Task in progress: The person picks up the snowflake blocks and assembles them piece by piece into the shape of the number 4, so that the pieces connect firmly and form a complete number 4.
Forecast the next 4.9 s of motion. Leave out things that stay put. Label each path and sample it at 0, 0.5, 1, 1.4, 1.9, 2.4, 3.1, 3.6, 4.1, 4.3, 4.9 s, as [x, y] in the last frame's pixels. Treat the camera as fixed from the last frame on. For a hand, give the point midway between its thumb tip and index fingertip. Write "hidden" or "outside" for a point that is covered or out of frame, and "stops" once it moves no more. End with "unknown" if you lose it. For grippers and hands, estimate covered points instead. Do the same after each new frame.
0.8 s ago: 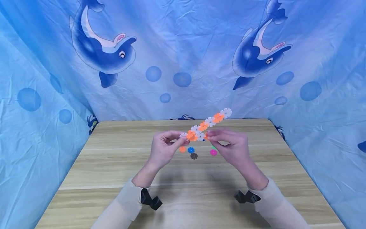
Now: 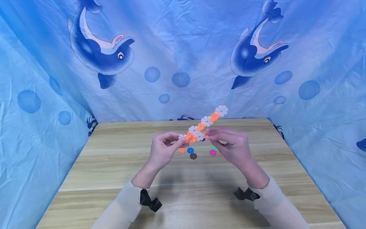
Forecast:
white and orange snowflake block assembly: [193, 130] [193, 130] [193, 130] [191, 131] [190, 131] [182, 131] stops
orange snowflake block: [206, 136] [205, 137] [204, 138] [201, 139] [200, 139] [197, 136] stops
pink snowflake block: [213, 153] [213, 153] [213, 153] [213, 153] [213, 153] [213, 153] [213, 153] [213, 153] [213, 155] [213, 154] [215, 145]
left hand: [183, 140] [182, 139] [183, 137] [194, 138] [192, 138] [185, 138] stops
right hand: [206, 139] [203, 141] [202, 139] [200, 142] [200, 142] [210, 134] [209, 150] [210, 158] [211, 159] [211, 159] [211, 149]

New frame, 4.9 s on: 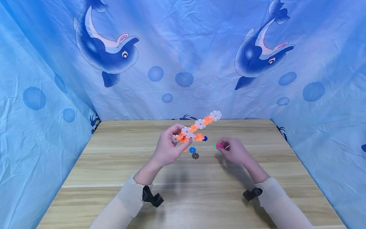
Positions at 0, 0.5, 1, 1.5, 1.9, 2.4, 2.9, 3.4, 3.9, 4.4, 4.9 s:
pink snowflake block: [220, 146] [217, 139] [213, 138] [213, 138] [211, 137] [210, 139] [206, 139] [205, 139] [207, 140] [213, 144] [211, 146]
right hand: [215, 149] [212, 139] [208, 139] [206, 140] [206, 142] [204, 142] [209, 140] [215, 139] [214, 142] [214, 152] [215, 155]

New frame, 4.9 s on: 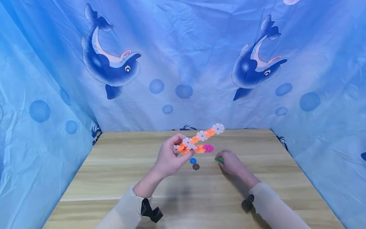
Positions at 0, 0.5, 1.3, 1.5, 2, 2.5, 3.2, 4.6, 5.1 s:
green snowflake block: [220, 160] [221, 153] [215, 144] [214, 144] [213, 145] [213, 146] stops
right hand: [215, 164] [216, 153] [218, 148] [216, 149] [214, 151] [214, 152] [213, 151] [206, 137] [203, 140]

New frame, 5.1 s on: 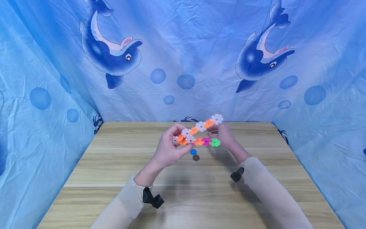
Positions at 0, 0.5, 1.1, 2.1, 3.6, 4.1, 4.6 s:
pink snowflake block: [206, 141] [206, 141] [207, 142] [206, 141] [201, 135] [202, 136] [204, 137]
green snowflake block: [215, 142] [215, 143] [215, 143] [215, 142] [209, 135] [210, 136] [212, 137]
dark blue snowflake block: hidden hidden hidden [211, 146] [221, 132] [218, 134] [218, 135]
right hand: [205, 133] [200, 138] [198, 141] [206, 148] [218, 130] [214, 134] [215, 135]

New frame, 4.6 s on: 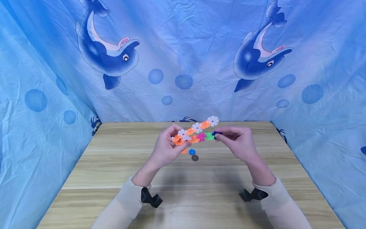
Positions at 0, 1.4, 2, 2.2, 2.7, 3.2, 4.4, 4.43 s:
white and orange snowflake block assembly: [182, 134] [178, 135] [169, 135] stops
orange snowflake block: [194, 139] [198, 142] [188, 136] stops
pink snowflake block: [201, 137] [201, 135] [189, 130] [189, 132] [188, 128] stops
green snowflake block: [209, 136] [204, 129] [190, 124] [191, 127] [188, 122] [185, 119] [187, 121] [188, 121]
dark blue snowflake block: [216, 135] [206, 123] [191, 117] [193, 120] [188, 114] [184, 112] [187, 114] [188, 115]
brown snowflake block: [195, 158] [195, 158] [195, 158] [195, 158] [196, 159] [197, 160] [202, 130] [202, 130]
left hand: [184, 140] [194, 145] [186, 137] [185, 134] [183, 132] stops
right hand: [213, 134] [207, 119] [198, 140] [195, 150] [190, 164] [191, 164] [201, 132] [201, 131]

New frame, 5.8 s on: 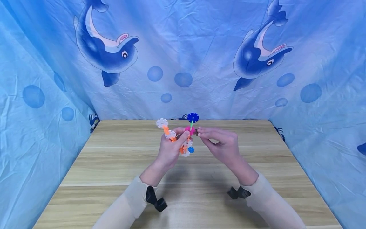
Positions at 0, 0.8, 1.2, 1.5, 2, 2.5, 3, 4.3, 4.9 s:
light blue snowflake block: [191, 149] [191, 149] [191, 149] [191, 149] [191, 149] [191, 149] [193, 148] [199, 151] [205, 138]
right hand: [196, 136] [200, 137] [199, 135] [199, 131] [193, 134] [187, 142] [185, 149] [192, 154] [196, 139]

